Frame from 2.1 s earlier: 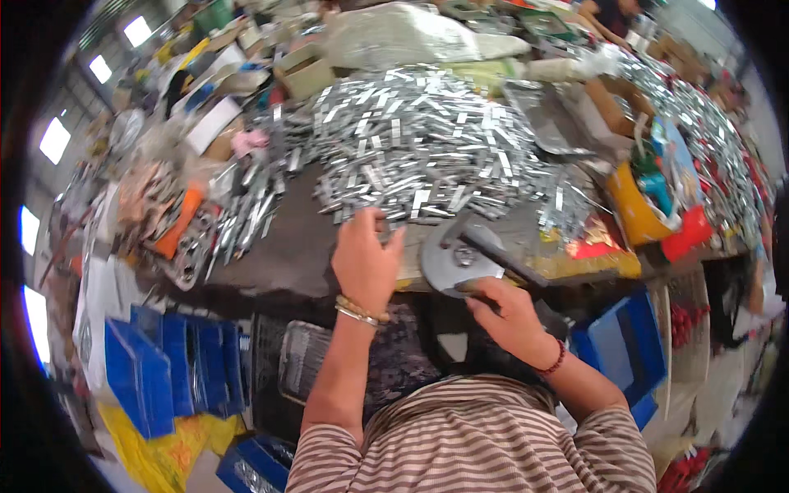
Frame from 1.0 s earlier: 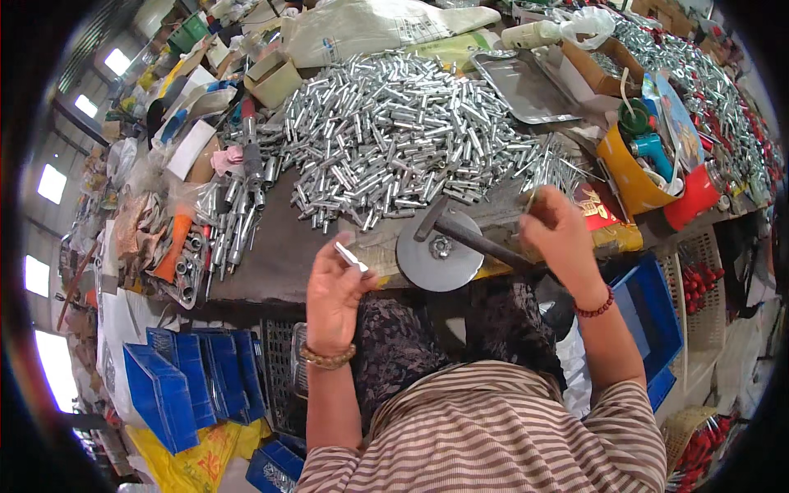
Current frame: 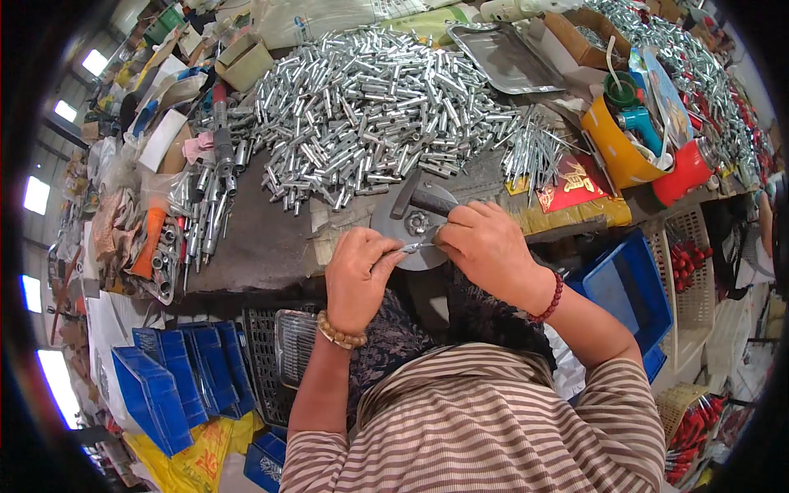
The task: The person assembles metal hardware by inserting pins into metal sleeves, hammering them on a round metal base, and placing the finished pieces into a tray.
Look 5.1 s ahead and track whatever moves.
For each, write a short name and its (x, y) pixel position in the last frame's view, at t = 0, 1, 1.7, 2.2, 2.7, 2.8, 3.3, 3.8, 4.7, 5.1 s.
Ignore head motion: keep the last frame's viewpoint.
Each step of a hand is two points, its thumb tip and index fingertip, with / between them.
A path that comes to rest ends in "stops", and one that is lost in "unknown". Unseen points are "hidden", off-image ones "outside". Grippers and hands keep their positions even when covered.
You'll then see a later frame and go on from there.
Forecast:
dark hammer: (439, 206) (439, 206) (439, 206) (439, 206) (455, 206) (461, 213) (457, 231) (447, 229) (454, 216) (454, 216)
silver metal sleeve: (406, 249) (405, 251) (409, 250) (408, 250) (409, 250) (410, 249) (406, 251) (403, 256) (388, 261) (301, 326)
thin metal pin: (430, 244) (443, 244) (433, 246) (439, 246) (445, 246) (445, 245) (440, 248) (434, 247) (411, 293) (329, 340)
left hand: (398, 256)/(396, 245) (399, 257)/(397, 249) (404, 257)/(399, 250) (402, 255)/(400, 247) (402, 254)/(398, 247) (401, 254)/(397, 246) (399, 258)/(395, 250) (398, 263)/(397, 252) (399, 280)/(372, 251) (310, 324)/(295, 323)
right hand: (446, 250)/(448, 241) (470, 174)/(473, 169) (442, 246)/(441, 230) (431, 252)/(430, 241) (471, 220)/(461, 193) (478, 237)/(463, 207) (481, 265)/(461, 233) (465, 249)/(443, 218) (423, 317)/(422, 296) (460, 249)/(450, 225)

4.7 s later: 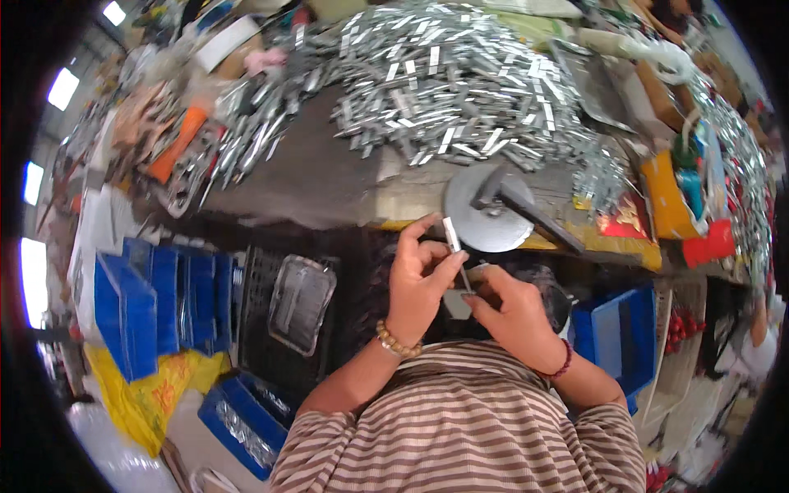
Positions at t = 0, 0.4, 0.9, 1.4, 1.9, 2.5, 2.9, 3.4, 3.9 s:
silver metal sleeve: (451, 234) (312, 275) hidden hidden hidden hidden hidden hidden hidden
thin metal pin: (464, 272) (337, 297) hidden hidden hidden hidden hidden hidden hidden
silver metal sleeve: hidden hidden hidden hidden hidden (433, 170) (442, 204) stops
left hand: (458, 256)/(435, 219) (323, 276)/(306, 270) (312, 281)/(300, 280) (271, 224)/(269, 224) (405, 149)/(384, 123) (433, 186)/(431, 158) (433, 213)/(445, 195) (438, 214)/(447, 198) (434, 214)/(438, 201)
right hand: (468, 300)/(473, 279) (521, 245)/(517, 219) (524, 243)/(521, 219) (513, 250)/(508, 235) (521, 263)/(522, 242) (568, 193)/(572, 185) (602, 215)/(603, 208) (589, 178)/(589, 167) (450, 173)/(451, 161)

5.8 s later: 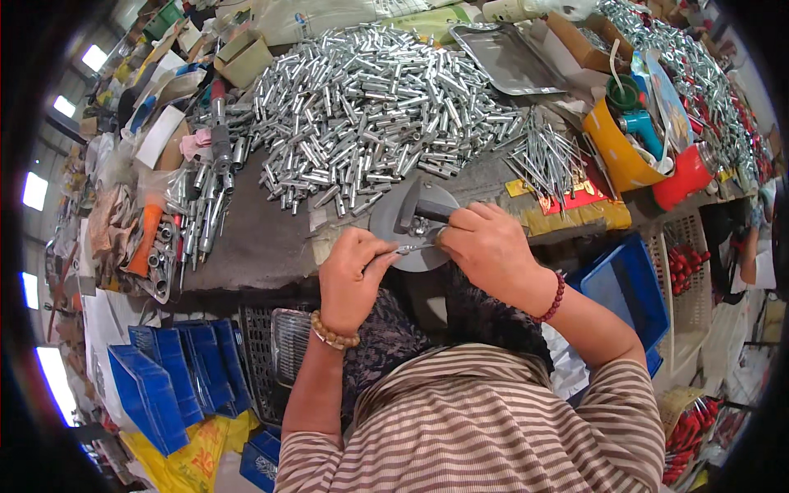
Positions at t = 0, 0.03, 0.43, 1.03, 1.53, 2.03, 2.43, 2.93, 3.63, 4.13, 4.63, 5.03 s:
dark hammer: (441, 212) (441, 212) (441, 212) (441, 212) (441, 212) (441, 212) (455, 214) (453, 242) (450, 219) stops
silver metal sleeve: (401, 250) (401, 250) (402, 252) (398, 255) (405, 251) (403, 248) (405, 252) (404, 251) (395, 254) (381, 266) hidden hidden
thin metal pin: (425, 246) (426, 247) (418, 249) (434, 247) (426, 248) (433, 248) (439, 249) (429, 247) (425, 279) (409, 300) hidden hidden
left hand: (394, 257)/(392, 247) (393, 257)/(392, 247) (395, 258)/(394, 246) (393, 258)/(392, 249) (394, 258)/(395, 248) (398, 259)/(394, 250) (398, 258)/(394, 249) (398, 257)/(394, 248) (391, 267)/(375, 237) (384, 284)/(365, 255) (308, 342)/(295, 341) (313, 317)/(303, 317)
right hand: (453, 248)/(450, 245) (453, 248)/(450, 246) (436, 249)/(432, 245) (464, 175)/(471, 168) (434, 235)/(435, 227) (422, 253)/(418, 244) (469, 228)/(457, 205) (479, 262)/(453, 243) (438, 301)/(450, 288) (415, 326)/(411, 309) (451, 246)/(441, 229) (475, 243)/(465, 230)

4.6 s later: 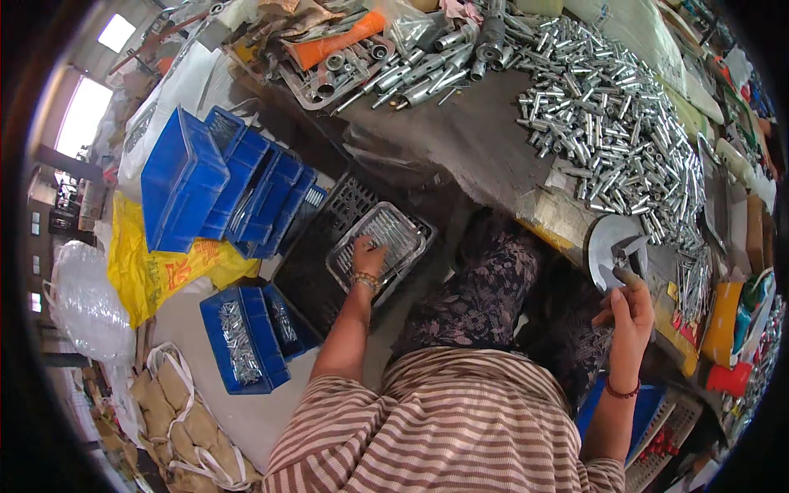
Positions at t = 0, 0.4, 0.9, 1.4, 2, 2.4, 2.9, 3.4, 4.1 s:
silver metal sleeve: hidden hidden hidden (551, 163) (589, 259) stops
thin metal pin: hidden hidden hidden hidden (644, 281) (608, 279) (608, 278) (604, 276) (609, 284)
left hand: (383, 247)/(370, 236) (403, 230)/(393, 222) (493, 179)/(491, 171) (553, 176)/(561, 163) (584, 262)/(588, 252) (581, 261)/(589, 250) (582, 263)/(588, 254) stops
right hand: (614, 291)/(615, 272) (626, 303)/(625, 288) (602, 296)/(600, 283) (649, 304)/(659, 300) (639, 286)/(645, 276) (616, 297)/(620, 296) (618, 292)/(621, 290) (611, 287)/(618, 284) (652, 247)/(653, 245)

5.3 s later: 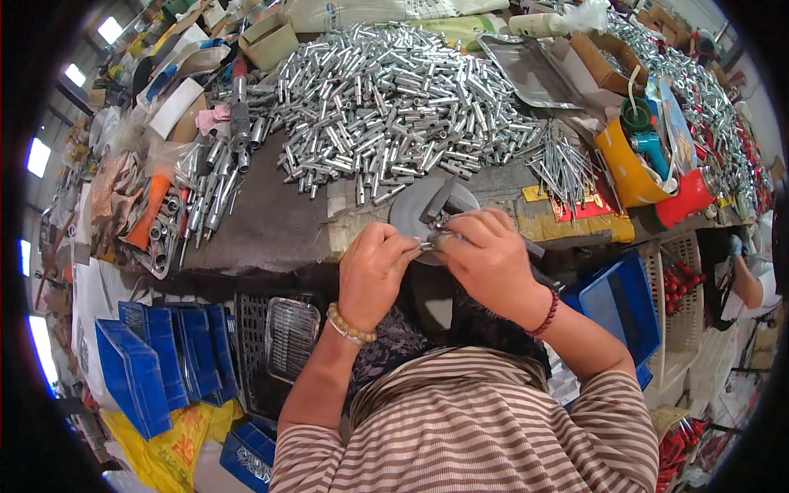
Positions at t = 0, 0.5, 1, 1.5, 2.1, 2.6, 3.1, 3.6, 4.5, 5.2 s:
dark hammer: (454, 211) (480, 229) (479, 244) (466, 217) (473, 221) stops
silver metal sleeve: (423, 246) (422, 245) (422, 244) (421, 248) (416, 248) (342, 274) hidden hidden hidden hidden
thin metal pin: hidden (455, 243) (441, 242) (451, 245) (434, 284) (367, 307) (312, 345) hidden hidden hidden
left hand: (413, 254)/(412, 245) (409, 251)/(411, 241) (410, 250)/(410, 243) (407, 252)/(410, 241) (409, 266)/(392, 235) (350, 287)/(333, 270) (291, 332)/(281, 331) (281, 322)/(271, 321) (340, 204)/(328, 179) (371, 208)/(354, 181)
right hand: (447, 254)/(445, 240) (493, 249)/(484, 218) (494, 264)/(474, 243) (478, 239)/(471, 222) (442, 309)/(444, 297) (453, 276)/(444, 248) (469, 245)/(462, 223) (453, 261)/(448, 249) (534, 192)/(536, 179) (530, 177)/(527, 163)

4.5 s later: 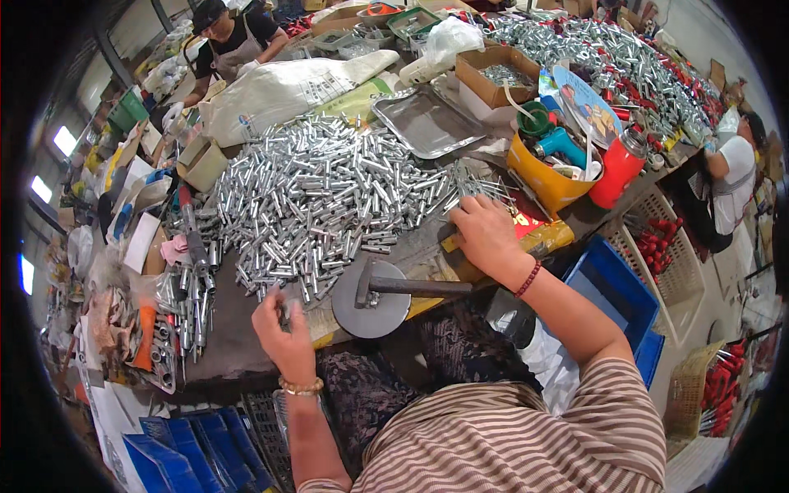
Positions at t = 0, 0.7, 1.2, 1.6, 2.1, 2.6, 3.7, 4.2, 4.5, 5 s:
thin metal pin: hidden hidden hidden (423, 242) (384, 309) (383, 315) (376, 320) (390, 316) (395, 312) hidden
left hand: (293, 306)/(275, 288) (321, 300)/(298, 282) (317, 307)/(301, 294) (328, 306)/(322, 304) (320, 295)/(312, 288) (362, 324)/(356, 316) (361, 332)/(356, 325) stops
right hand: (459, 236)/(457, 224) (452, 223)/(445, 213) (443, 243)/(434, 235) (425, 251)/(423, 236) (410, 308)/(402, 306) (409, 315)/(403, 311) (398, 321)/(388, 316) (464, 221)/(465, 220) (449, 218)/(450, 217) (366, 320)/(347, 309)

